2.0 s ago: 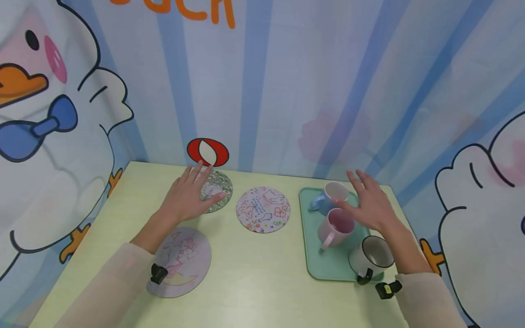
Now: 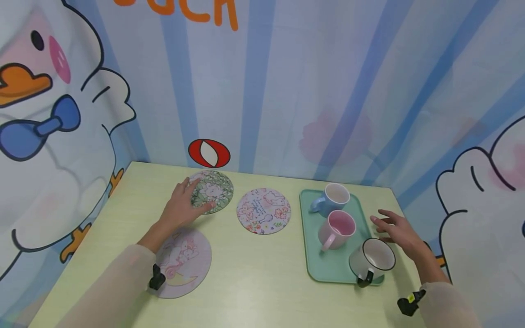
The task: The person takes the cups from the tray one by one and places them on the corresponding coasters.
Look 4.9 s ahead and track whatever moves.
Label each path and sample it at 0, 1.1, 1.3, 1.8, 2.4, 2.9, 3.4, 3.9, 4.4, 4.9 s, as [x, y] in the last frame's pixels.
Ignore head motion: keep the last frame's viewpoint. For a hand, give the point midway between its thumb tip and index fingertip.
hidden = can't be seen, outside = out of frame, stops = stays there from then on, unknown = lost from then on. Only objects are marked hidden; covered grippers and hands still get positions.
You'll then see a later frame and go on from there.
left hand: [210, 188] [216, 196] [215, 198] [216, 199] [215, 200] [214, 200] [226, 201] [245, 208] [262, 216] [268, 219]
right hand: [365, 210] [360, 223] [360, 224] [360, 225] [362, 225] [361, 224] [361, 220] stops

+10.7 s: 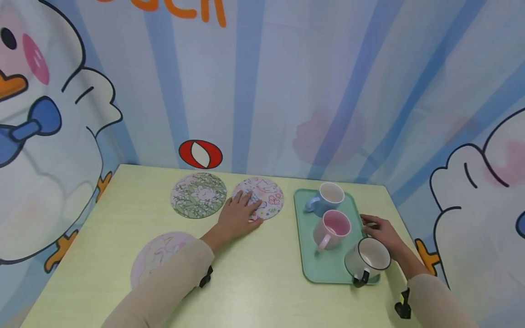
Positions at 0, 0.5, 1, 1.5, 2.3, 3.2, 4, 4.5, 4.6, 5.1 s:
left hand: [262, 206] [260, 208] [262, 217] [257, 218] [245, 226] [220, 227] [200, 235] [198, 251] [198, 252] [196, 260]

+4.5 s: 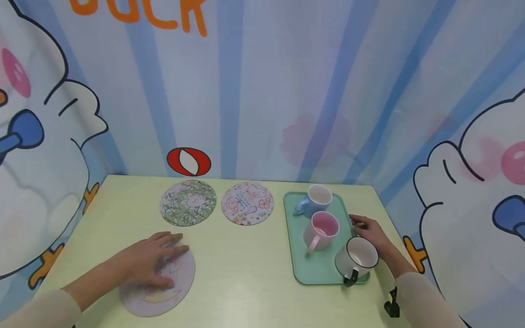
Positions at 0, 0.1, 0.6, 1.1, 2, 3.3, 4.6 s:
lilac coaster with moon picture: [157, 279] [157, 279] [157, 279] [157, 278] [160, 276] [163, 274] [170, 272]
left hand: [188, 258] [189, 259] [187, 267] [183, 275] [182, 277] [177, 278] [185, 275]

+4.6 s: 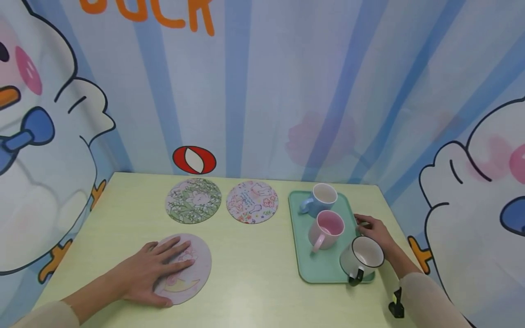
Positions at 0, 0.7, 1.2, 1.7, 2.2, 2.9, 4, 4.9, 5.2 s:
lilac coaster with moon picture: [176, 269] [177, 268] [177, 269] [184, 267] [192, 264] [200, 261] hidden [218, 253] [219, 253]
left hand: [191, 272] [190, 273] [180, 274] [187, 272] [194, 270] [201, 267] unknown

